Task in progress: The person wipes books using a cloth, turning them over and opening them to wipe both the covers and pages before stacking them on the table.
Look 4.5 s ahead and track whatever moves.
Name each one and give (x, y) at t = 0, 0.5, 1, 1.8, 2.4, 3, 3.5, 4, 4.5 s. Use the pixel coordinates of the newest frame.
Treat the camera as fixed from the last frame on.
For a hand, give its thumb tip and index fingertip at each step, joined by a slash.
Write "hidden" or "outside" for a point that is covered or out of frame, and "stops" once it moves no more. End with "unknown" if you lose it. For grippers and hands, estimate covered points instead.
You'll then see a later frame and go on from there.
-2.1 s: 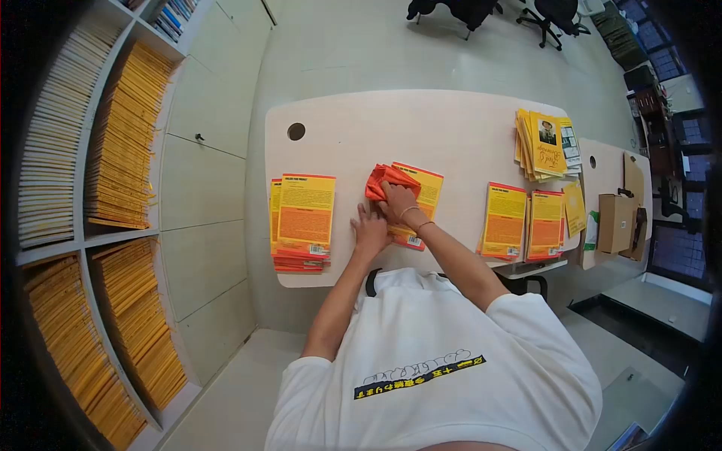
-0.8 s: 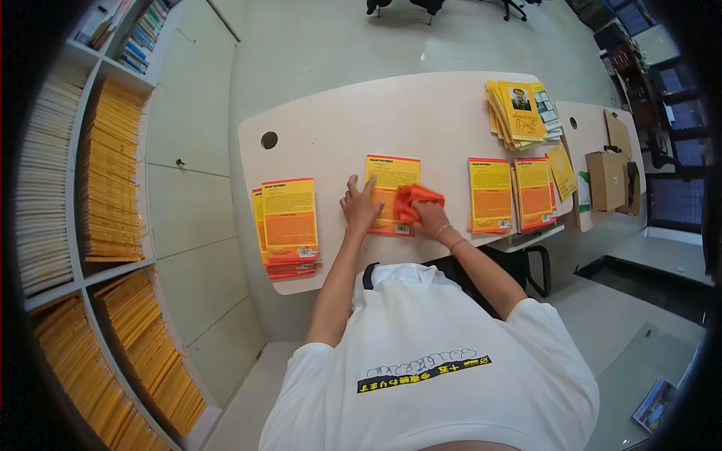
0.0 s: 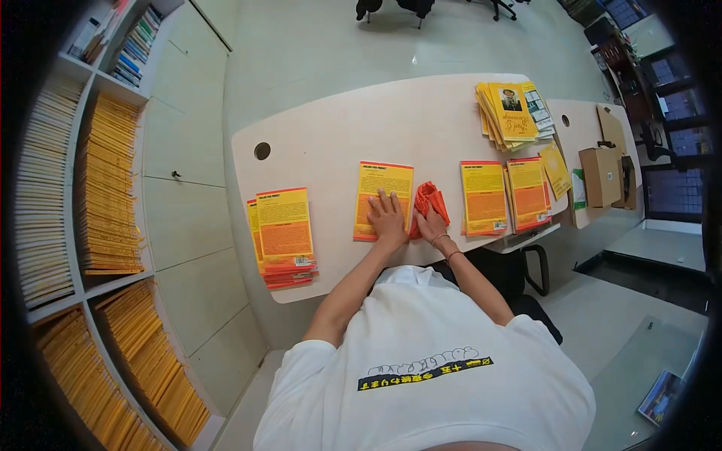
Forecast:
orange cloth: (430, 204) (418, 195) (426, 187) (412, 175) (409, 162) (416, 214) (424, 143) (395, 155) (414, 136)
yellow and orange paperback book: (384, 202) (370, 203) (373, 205) (383, 196) (391, 215) (367, 191) (390, 209) (396, 210) (389, 209)
left hand: (402, 226)/(393, 195) (389, 227)/(378, 200) (391, 214)/(385, 190) (364, 207)/(378, 190) (367, 216)/(377, 207) (342, 177)/(340, 173) (369, 182)/(373, 181) (363, 166)/(384, 172) (372, 168)/(386, 179)
right hand: (416, 212)/(423, 207) (411, 200)/(408, 196) (428, 194)/(425, 189) (416, 184)/(407, 168) (419, 171)/(413, 165) (411, 194)/(399, 196) (423, 170)/(418, 155) (380, 189)/(379, 160) (418, 151)/(400, 154)

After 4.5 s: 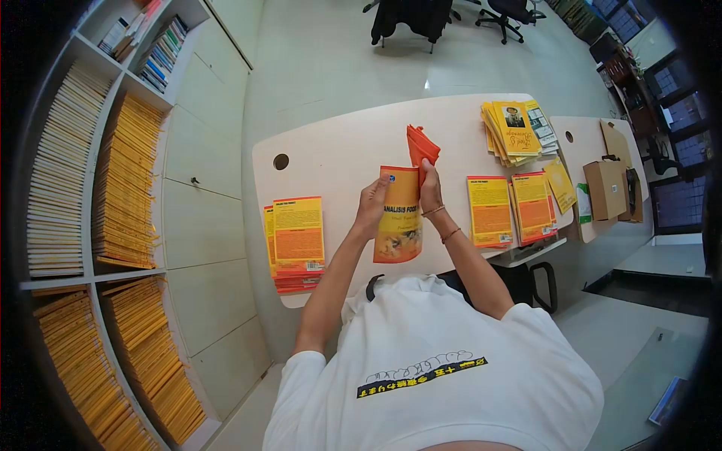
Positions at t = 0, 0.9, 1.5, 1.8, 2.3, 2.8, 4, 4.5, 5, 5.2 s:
orange cloth: (422, 148) (427, 151) (432, 146) (389, 192) (437, 149) (412, 182) (411, 163) (427, 138) (401, 198) (411, 183)
yellow and orange paperback book: (398, 214) (404, 190) (396, 179) (371, 156) (391, 179) (354, 154) (379, 212) (387, 204) (379, 191) (395, 196)
left hand: (383, 174)/(396, 185) (397, 175)/(399, 168) (374, 173)/(376, 165) (353, 151)/(353, 147) (363, 171)/(365, 165) (332, 162)/(332, 156) (368, 196)/(373, 190) (380, 194)/(386, 188) (364, 178)/(377, 181) (383, 182)/(398, 190)
right hand: (426, 162)/(409, 164) (417, 167)/(411, 168) (423, 167)/(426, 152) (384, 222)/(375, 195) (428, 158)/(420, 156) (421, 162)/(402, 166) (415, 169)/(408, 174) (419, 161)/(418, 144) (396, 202)/(391, 192) (406, 183)/(397, 186)

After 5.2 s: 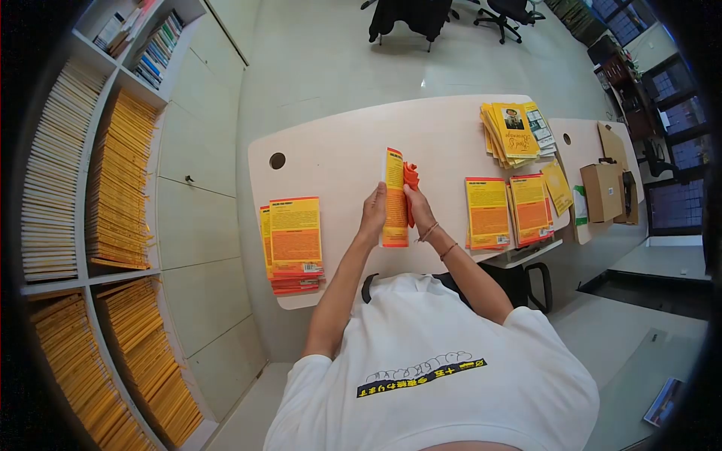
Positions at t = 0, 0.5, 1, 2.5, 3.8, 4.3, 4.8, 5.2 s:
orange cloth: (411, 185) (416, 196) (389, 212) (410, 170) (385, 228) (385, 239) (374, 213) (376, 171)
yellow and orange paperback book: (395, 198) (366, 201) (377, 194) (373, 203) (374, 204) (378, 205) (375, 202) (377, 208)
left hand: (383, 184)/(398, 192) (359, 188)/(359, 194) (379, 226)/(358, 203) (373, 236)/(333, 212) (365, 241)/(334, 226) (361, 240)/(342, 227) (363, 238)/(332, 230) (363, 232)/(335, 221)
right hand: (406, 185)/(396, 187) (432, 184)/(420, 189) (388, 232)/(378, 205) (390, 182)/(392, 162) (380, 249)/(368, 240) (382, 264)/(369, 251) (368, 228)/(355, 221) (362, 180)/(356, 169)

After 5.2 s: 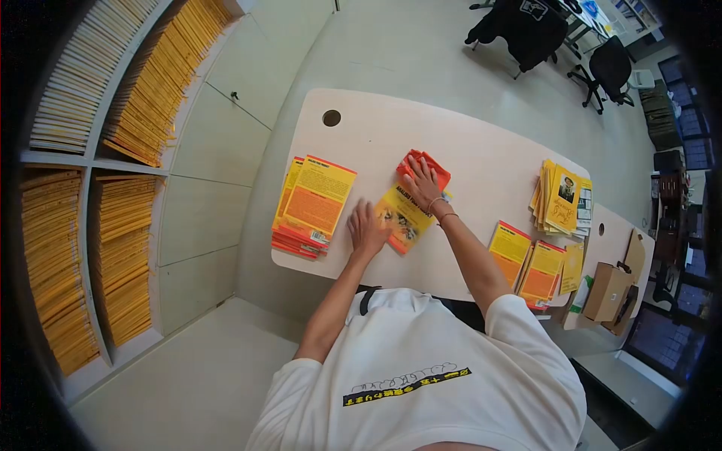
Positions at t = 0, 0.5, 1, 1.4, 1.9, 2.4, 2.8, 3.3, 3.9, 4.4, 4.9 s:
orange cloth: (423, 174) (432, 192) (449, 187) (455, 191) (458, 197) (452, 205) (440, 218) (435, 231) (465, 209) (432, 216) (445, 219)
yellow and orange paperback book: (407, 210) (426, 220) (422, 231) (428, 226) (418, 226) (419, 220) (413, 201) (404, 158) (421, 198) (445, 174) (452, 199)
left hand: (384, 225)/(362, 203) (414, 221)/(408, 210) (403, 235)/(400, 227) (410, 232)/(405, 230) (413, 199)/(412, 205) (403, 190)/(404, 199) (393, 168)/(396, 179) (377, 164)/(376, 161) (393, 190)/(388, 182) (420, 194)/(419, 191) (414, 203)/(414, 200)
right hand: (406, 176)/(405, 162) (410, 207)/(407, 193) (445, 186)/(443, 190) (452, 182)/(446, 192) (466, 175)/(452, 187) (471, 182)/(453, 186) (449, 192)/(434, 202) (460, 212)/(441, 217) (484, 205)/(472, 197) (456, 205)/(438, 198) (475, 204)/(458, 193)

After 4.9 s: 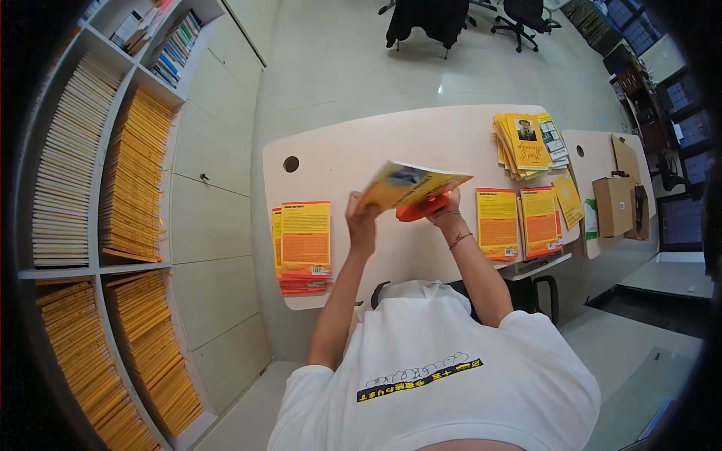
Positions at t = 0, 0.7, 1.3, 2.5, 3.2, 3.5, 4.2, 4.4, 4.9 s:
orange cloth: (422, 209) (427, 219) (404, 229) (373, 188) (395, 241) (425, 218) (456, 216) (453, 219) (451, 221)
yellow and orange paperback book: (412, 186) (408, 205) (389, 210) (387, 220) (391, 217) (390, 218) (381, 227) (379, 229) (382, 233)
left hand: (380, 204)/(378, 201) (378, 188)/(382, 185) (381, 214)/(370, 203) (378, 243)/(360, 219) (378, 241)/(366, 217) (378, 240)/(366, 216) (368, 244)/(359, 215) (372, 241)/(350, 220) (367, 242)/(355, 232)
right hand: (442, 183)/(423, 180) (417, 204)/(409, 209) (394, 252)/(390, 223) (372, 208)/(361, 183) (401, 263)/(386, 240) (415, 244)/(409, 217) (448, 237)/(445, 212) (440, 239)/(442, 213) unknown

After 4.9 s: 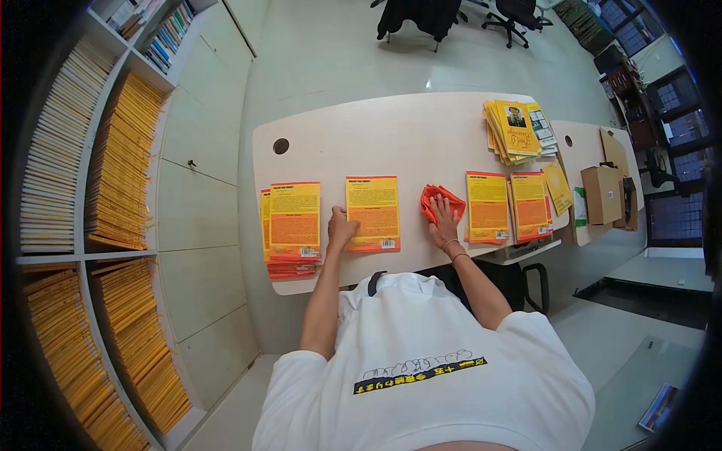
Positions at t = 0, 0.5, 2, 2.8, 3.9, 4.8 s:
orange cloth: (441, 203) (439, 205) (430, 211) (434, 181) (410, 241) (429, 217)
yellow and orange paperback book: (372, 214) (372, 206) (406, 208) (399, 211) (391, 204) (393, 206)
left hand: (357, 223)/(345, 214) (358, 208)/(355, 198) (399, 206)/(398, 196) (399, 212)/(407, 207) (378, 208)/(372, 196) (371, 197)/(371, 196)

